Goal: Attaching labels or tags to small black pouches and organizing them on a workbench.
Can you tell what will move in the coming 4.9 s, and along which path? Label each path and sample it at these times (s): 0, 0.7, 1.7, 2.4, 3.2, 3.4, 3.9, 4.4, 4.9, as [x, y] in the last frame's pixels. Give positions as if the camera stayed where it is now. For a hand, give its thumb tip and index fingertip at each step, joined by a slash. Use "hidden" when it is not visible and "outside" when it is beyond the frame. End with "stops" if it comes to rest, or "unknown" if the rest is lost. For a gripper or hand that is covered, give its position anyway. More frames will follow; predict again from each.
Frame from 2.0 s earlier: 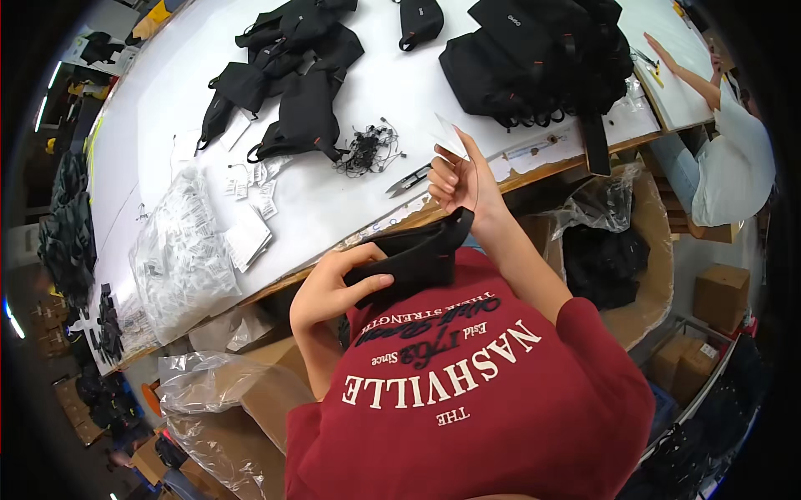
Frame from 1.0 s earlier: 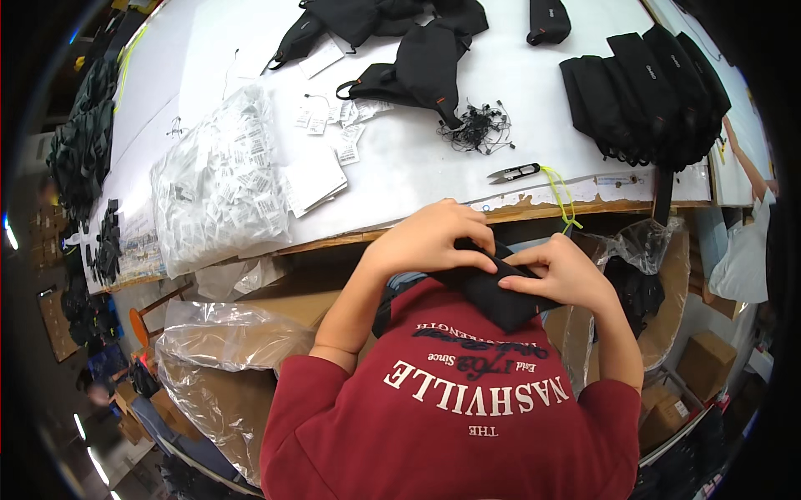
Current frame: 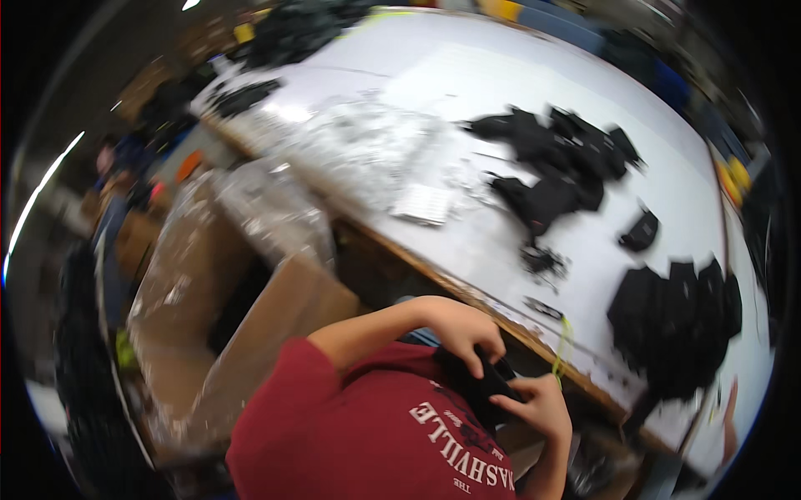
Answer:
black zippered pouch: [482, 381] [508, 350] [540, 260] [487, 220] [482, 300] [476, 315] [459, 272] [464, 260] [509, 252]
small white desiccant packet: hidden [452, 184] [552, 212] hidden hidden hidden hidden hidden hidden
left hand: [477, 380]/[483, 365] [456, 195]/[450, 176] [537, 243]/[548, 222] [488, 211]/[492, 205] [485, 288]/[489, 273] [479, 298]/[483, 285] [456, 246]/[468, 249] [453, 234]/[470, 243] [468, 230]/[478, 227]
right hand: [495, 401]/[504, 396] [522, 382]/[538, 385] [544, 297]/[548, 292] [502, 249]/[515, 251] [533, 259]/[542, 246] [526, 282]/[532, 277] [468, 336]/[469, 329] [470, 321]/[472, 315] [512, 289]/[521, 248]

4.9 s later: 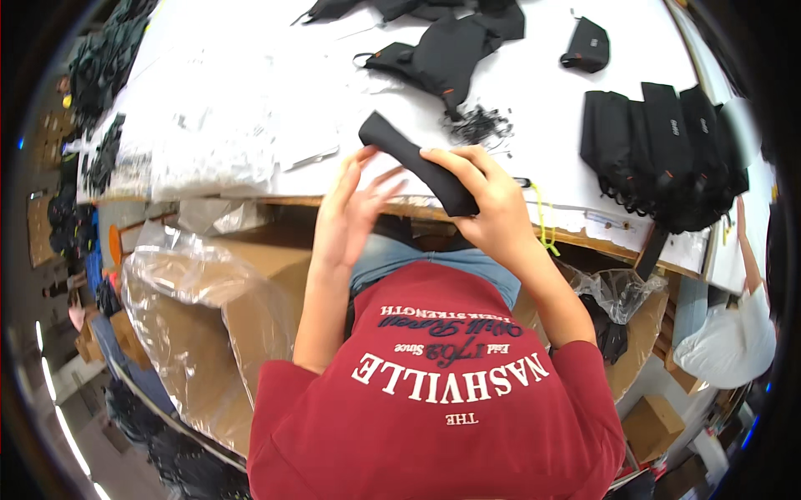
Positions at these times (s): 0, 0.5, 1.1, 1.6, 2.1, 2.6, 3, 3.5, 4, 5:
black zippered pouch: [419, 162] [475, 236] [467, 215] hidden [729, 136] stops
black and white folded hang tag: hidden hidden [305, 135] [305, 135] [305, 135] [300, 139] [293, 147] [310, 148] [319, 154] [466, 190]
thin black tag string: hidden hidden hidden hidden hidden [493, 149] [500, 150] [500, 150] [554, 178] [491, 192]
left hand: [354, 164]/[367, 142] [374, 170]/[392, 170] [399, 192]/[412, 172] [268, 133]/[239, 131] [302, 139]/[272, 132] [285, 145]/[273, 146] [276, 145]/[270, 137] [302, 134]/[296, 128] [329, 144]/[319, 140] [464, 192]/[458, 183]
right hand: [445, 203]/[432, 153] [494, 215]/[485, 193] [519, 220]/[508, 185] unknown

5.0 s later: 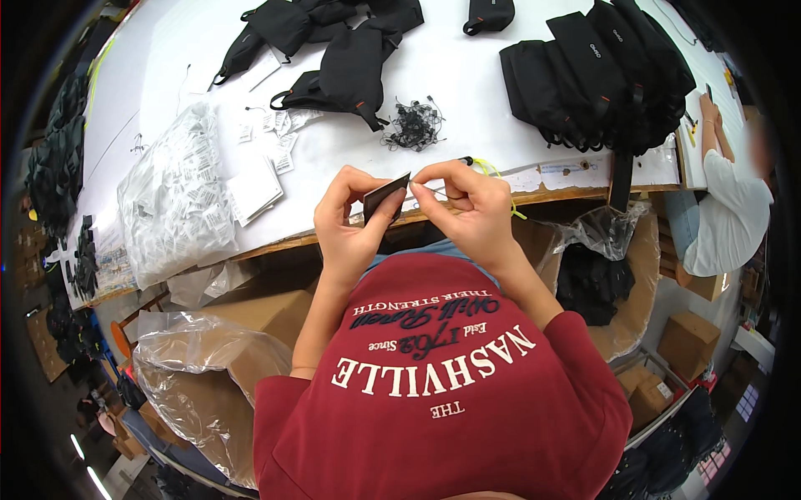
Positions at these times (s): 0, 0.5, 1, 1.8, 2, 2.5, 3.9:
black zippered pouch: [352, 72] [352, 72] [352, 72] [351, 71] [377, 96] [385, 122] [398, 127]
black and white folded hang tag: [386, 199] [403, 227] [398, 254] [413, 174] [410, 165] [400, 192] [408, 196]
thin black tag string: [423, 187] [421, 191] [405, 206] [429, 164] [417, 161] [406, 176] [409, 176]
left hand: [400, 195]/[390, 190] [393, 215]/[399, 207] [392, 203]/[392, 196] [392, 131]/[377, 126] [389, 155]/[389, 141] [394, 180]/[392, 167] [402, 176]/[395, 181]
right hand: [419, 191]/[424, 182] [420, 199]/[421, 188] [408, 194]/[406, 206] [430, 176]/[427, 178] [420, 167]/[422, 168] [409, 184]/[409, 177] [416, 176]/[418, 168]

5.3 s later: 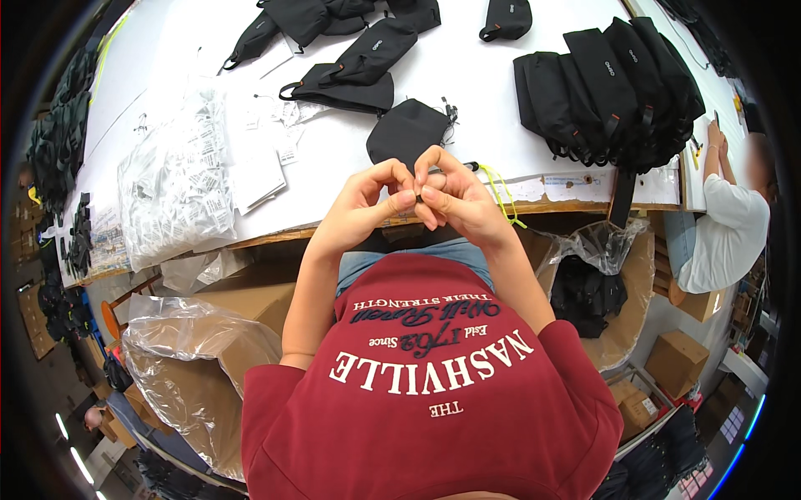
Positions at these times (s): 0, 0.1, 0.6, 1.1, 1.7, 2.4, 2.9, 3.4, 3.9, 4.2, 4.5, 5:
black zippered pouch: [407, 134] [405, 134] [408, 161] [426, 204] [427, 235] [372, 234] [412, 271] [411, 270] [411, 260] [411, 230] [407, 256] [402, 223]
black and white folded hang tag: [411, 212] [412, 214] [447, 212] hidden hidden [528, 241] [466, 138] [478, 142] [452, 144] [388, 202] hidden hidden
left hand: [414, 196]/[408, 197] [415, 202]/[407, 204] [447, 275]/[441, 266] [394, 207]/[412, 190] [397, 240]/[409, 231] [354, 243]/[341, 233] [391, 295]/[378, 282] [390, 291]/[376, 279] [385, 278]/[378, 262] [387, 252]/[384, 234] [386, 253]/[384, 243] [302, 136]/[288, 126]
right hand: [425, 187]/[423, 183] [434, 179]/[431, 181] [442, 169]/[427, 171] [434, 190]/[437, 189] [430, 207]/[432, 207] [559, 221]/[511, 196] [477, 139]/[451, 156] [486, 148]/[459, 163] [455, 161]/[455, 187] [417, 221]/[438, 212] [422, 260]/[433, 248] [439, 241]/[448, 229]

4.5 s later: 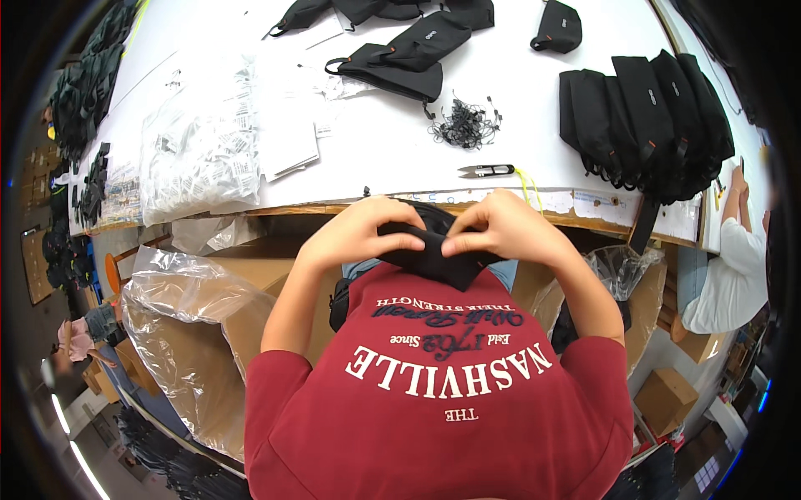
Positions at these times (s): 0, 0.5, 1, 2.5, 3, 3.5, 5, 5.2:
black zippered pouch: [434, 247] [433, 214] [440, 178] [429, 214] [425, 204] [397, 169] [507, 172] [713, 97]
small white desiccant packet: hidden [329, 107] [429, 152] hidden hidden hidden hidden hidden
left hand: [413, 241]/[412, 231] [338, 114]/[324, 102] [423, 154]/[422, 132] [417, 178]/[432, 161] [424, 137]/[437, 138] [377, 105]/[397, 111] [362, 157]/[364, 134] [284, 144]/[257, 131]
right hand: [450, 252]/[461, 242] [469, 236]/[478, 226] [470, 206]/[490, 202] [464, 151]/[467, 139] [456, 165]/[459, 159] [426, 234]/[427, 231] [553, 166]/[556, 148] [723, 147]/[733, 146]

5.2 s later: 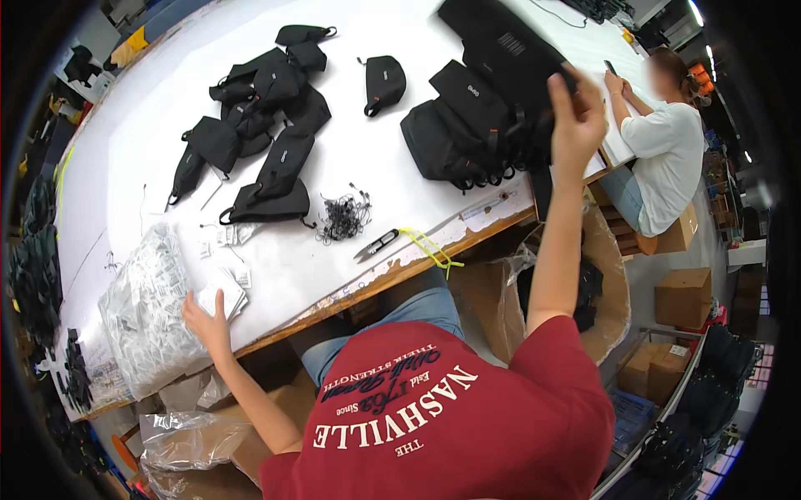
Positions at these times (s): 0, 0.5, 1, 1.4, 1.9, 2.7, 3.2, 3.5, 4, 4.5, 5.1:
black zippered pouch: [507, 47] [524, 53] [518, 46] [518, 46] [518, 46] [518, 46] [518, 46] [518, 46] [518, 46] hidden hidden
black zippered pouch: [284, 162] [284, 162] [284, 162] [284, 162] [284, 162] [284, 162] [284, 162] [284, 162] [285, 171] [317, 199] [339, 214]
black and white folded hang tag: [223, 296] [223, 296] [223, 296] [220, 290] [242, 269] [298, 262] [329, 289] [321, 274] [335, 268] hidden hidden
thin black tag string: hidden hidden hidden [332, 202] [360, 184] [325, 231] [328, 259] [323, 260] [349, 254] hidden hidden
left hand: [219, 293]/[195, 289] [223, 304]/[197, 304] [219, 293]/[199, 301] [221, 293]/[200, 300] [250, 260]/[238, 252] [309, 259]/[303, 251] [319, 264]/[325, 263] [312, 258]/[315, 259] [272, 206]/[261, 206] [334, 245]/[330, 243] [334, 263]/[332, 257]
right hand: [545, 80]/[556, 69] [548, 59]/[550, 40] [357, 181]/[359, 178] [330, 194]/[337, 189] [360, 157]/[361, 162] [328, 242]/[332, 236] [333, 263]/[334, 257] [331, 262]/[336, 266] [343, 262]/[344, 262] [346, 240]/[345, 238] [346, 258]/[350, 257]

